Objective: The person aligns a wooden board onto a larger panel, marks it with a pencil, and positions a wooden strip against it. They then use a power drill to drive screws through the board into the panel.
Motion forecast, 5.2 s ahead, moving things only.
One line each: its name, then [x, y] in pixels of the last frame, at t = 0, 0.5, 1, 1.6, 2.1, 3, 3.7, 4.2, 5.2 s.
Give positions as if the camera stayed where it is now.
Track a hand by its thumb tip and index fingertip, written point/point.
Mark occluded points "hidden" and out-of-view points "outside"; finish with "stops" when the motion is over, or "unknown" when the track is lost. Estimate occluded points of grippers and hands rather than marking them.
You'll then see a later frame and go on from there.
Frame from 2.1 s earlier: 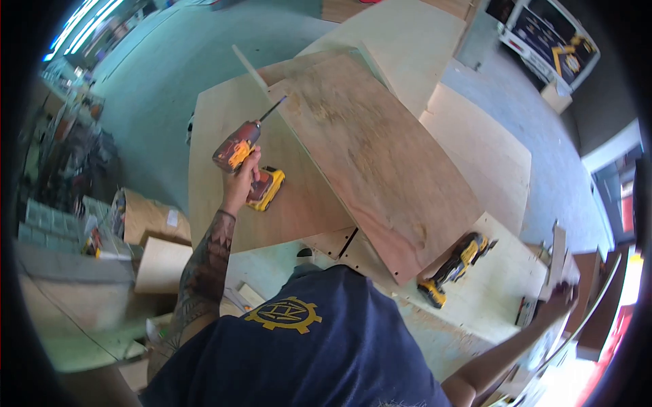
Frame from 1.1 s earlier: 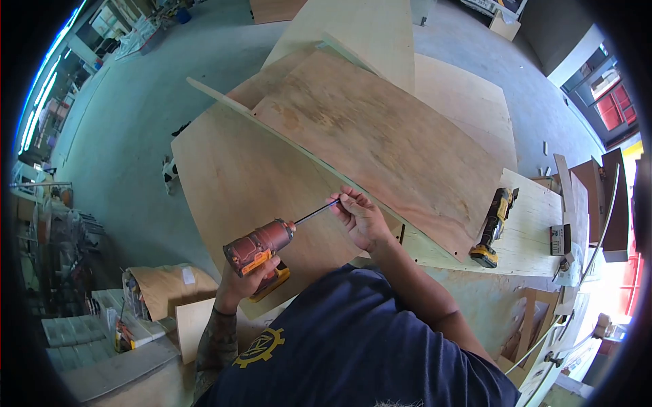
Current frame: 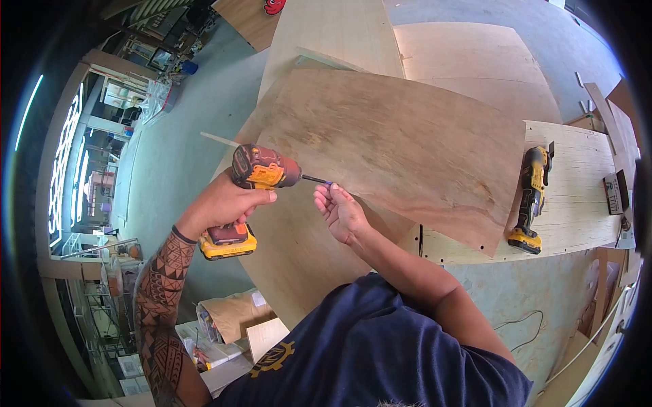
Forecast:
red and yellow cordless drill: [255, 181] [261, 173] [268, 175] [266, 178] [239, 202] [239, 239] stops
brown wooden board: [392, 148] [392, 148] [392, 148] [392, 148] [392, 148] [383, 139] [369, 124] [367, 117] [359, 133]
large light plywood panel: [295, 234] [295, 234] [295, 234] [295, 234] [295, 234] [295, 234] [278, 226] [279, 221] [289, 239]
long thin wooden strip: [220, 140] [220, 140] [220, 140] [220, 140] [220, 140] [220, 140] [235, 97] [231, 87] [229, 98]
small black screw: [332, 184] [338, 184] [336, 185] [286, 147] stops
left hand: [273, 196]/[263, 199] [277, 191]/[264, 193] [283, 189]/[270, 190] [282, 190]/[271, 196] [251, 208]/[252, 205] [241, 235]/[230, 237] [354, 170]/[318, 173] [349, 173]/[314, 173] [399, 243]/[361, 213]
right hand: [334, 184]/[326, 184] [351, 208]/[351, 204] [388, 185]/[391, 178] [383, 189]/[386, 181] unknown

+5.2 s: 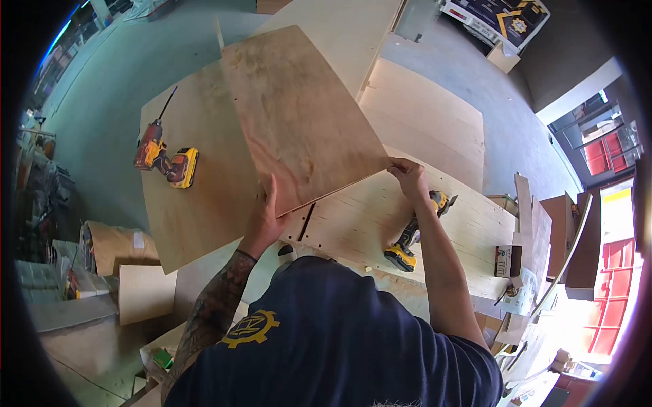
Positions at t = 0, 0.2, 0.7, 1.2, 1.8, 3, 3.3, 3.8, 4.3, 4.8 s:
brown wooden board: [297, 120] [300, 118] [302, 118] [299, 118] [298, 119] [296, 123] [298, 123] [301, 119] [312, 115] [306, 119]
large light plywood panel: [202, 173] [203, 167] [198, 170] [205, 168] [207, 171] [214, 162] [215, 166] [224, 147] [243, 150] [231, 158]
long thin wooden strip: [219, 36] [222, 33] [218, 35] [223, 33] [225, 31] [234, 32] [234, 31] [246, 28] [260, 28] [255, 29]
left hand: [290, 214]/[272, 174] [288, 210]/[272, 171] [281, 213]/[260, 173] [284, 218]/[275, 181] [290, 218]/[278, 183] stops

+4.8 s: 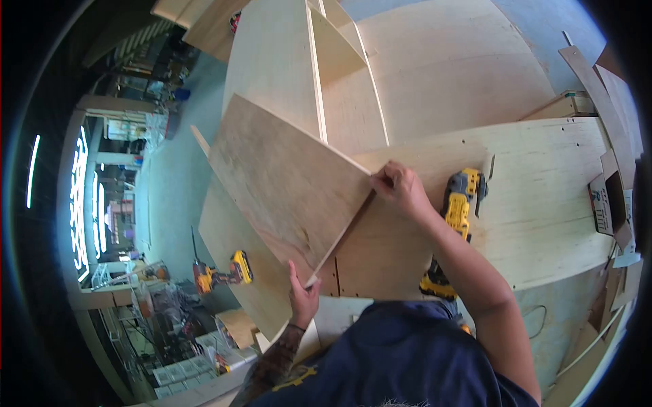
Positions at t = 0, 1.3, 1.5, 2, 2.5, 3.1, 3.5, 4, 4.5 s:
red and yellow cordless drill: [216, 277] [216, 277] [216, 277] [218, 273] [216, 289] [302, 283] [353, 266] stops
long thin wooden strip: [201, 141] [169, 182] [169, 184] [201, 144] stops
left hand: [317, 278]/[288, 260] [311, 285]/[290, 268] [312, 286]/[291, 267] [224, 267]/[224, 264] [209, 283]/[211, 277] [314, 282]/[313, 264] [368, 274]/[357, 249] [317, 277]/[275, 263] [319, 275]/[284, 264]
right hand: [375, 182]/[382, 181] [384, 178]/[382, 172] [383, 180]/[382, 174] [385, 197]/[389, 185] [618, 196]/[617, 196] [613, 206]/[613, 200] [622, 202]/[619, 197] [410, 146]/[396, 143] [354, 169]/[352, 160]

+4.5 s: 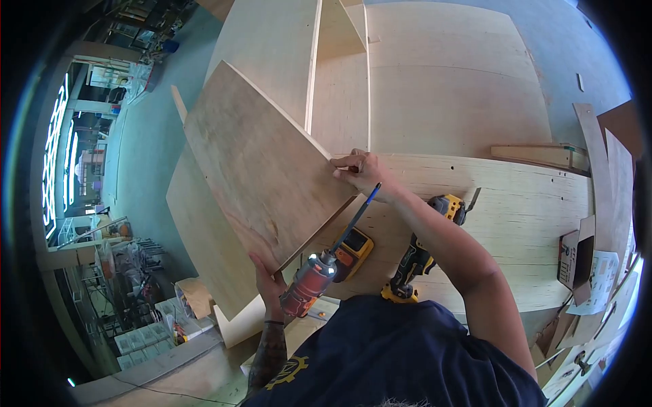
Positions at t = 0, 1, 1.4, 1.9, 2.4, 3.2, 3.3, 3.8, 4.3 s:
red and yellow cordless drill: [320, 277] [320, 277] [320, 277] [320, 277] [320, 277] [320, 277] [320, 277] [326, 275] [285, 300]
small black screw: hidden hidden hidden hidden hidden hidden hidden [407, 172] [363, 220]
left hand: [284, 267]/[251, 252] [278, 270]/[251, 253] [279, 270]/[253, 253] [280, 275]/[256, 257] [279, 273]/[254, 254] [276, 274]/[245, 262] [279, 279]/[249, 264] [349, 291]/[327, 250] [304, 304]/[300, 292]
right hand: [336, 174]/[335, 162] [339, 175]/[333, 164] [338, 175]/[334, 164] [360, 195]/[349, 179] [359, 193]/[350, 181] [391, 162]/[382, 140] [415, 162]/[406, 147] [418, 178]/[410, 175] [370, 212]/[363, 210]

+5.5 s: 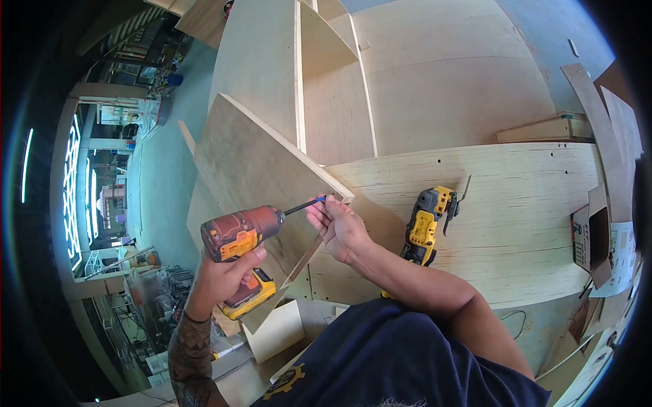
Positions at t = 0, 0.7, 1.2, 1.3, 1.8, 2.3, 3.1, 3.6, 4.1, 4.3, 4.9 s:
red and yellow cordless drill: [241, 244] [242, 216] [242, 219] [242, 217] [242, 206] [243, 203] [253, 204] [261, 203] [260, 212] [306, 248] [554, 244]
large light plywood panel: [204, 219] [204, 219] [204, 219] [204, 219] [204, 219] [204, 219] [204, 219] [204, 219] [204, 219] [204, 219] [217, 270]
left hand: [261, 252]/[257, 245] [260, 228]/[255, 218] [256, 236]/[253, 225] [255, 235]/[253, 223] [257, 226]/[250, 221] [256, 224]/[251, 218] [264, 223]/[262, 208] [273, 223]/[267, 217] [271, 239]/[265, 238] [308, 304]/[291, 251] [261, 305]/[254, 311]
right hand: [330, 196]/[321, 199] [333, 210]/[344, 199] [336, 204]/[345, 194] [335, 204]/[345, 194] [336, 205]/[342, 195] [336, 206]/[348, 192] [334, 210]/[353, 189] [334, 210]/[352, 190] [338, 211]/[359, 192] [370, 216]/[334, 212] [604, 224]/[591, 237]

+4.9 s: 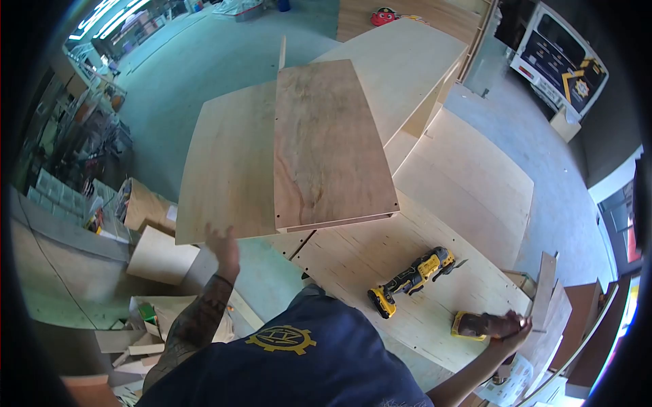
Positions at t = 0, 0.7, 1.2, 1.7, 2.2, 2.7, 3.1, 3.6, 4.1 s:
brown wooden board: [328, 142] [289, 166] [266, 167] [264, 162] [270, 168] [263, 177] [281, 189] [310, 191] [308, 192]
large light plywood panel: [229, 163] [210, 149] [224, 124] [231, 112] [294, 91] [281, 101] [308, 111] [340, 110] [338, 114]
long thin wooden strip: [282, 52] [310, 52] [327, 61] [343, 62] [415, 147] [411, 168] [437, 185] [458, 180] [458, 181]
left hand: [234, 228]/[216, 227] [194, 208]/[196, 202] [174, 193]/[181, 190] [193, 218]/[205, 216] [189, 155]/[185, 150] [247, 163]/[249, 143] [339, 249]/[354, 240] [345, 251]/[350, 247] [344, 250]/[346, 248]
right hand: [533, 318]/[523, 322] [532, 342]/[524, 335] [364, 152]/[386, 140] [369, 131]/[386, 124] [345, 231]/[361, 221] [338, 248]/[347, 237] [360, 290]/[377, 276] [508, 353]/[512, 350] [506, 351]/[506, 349]

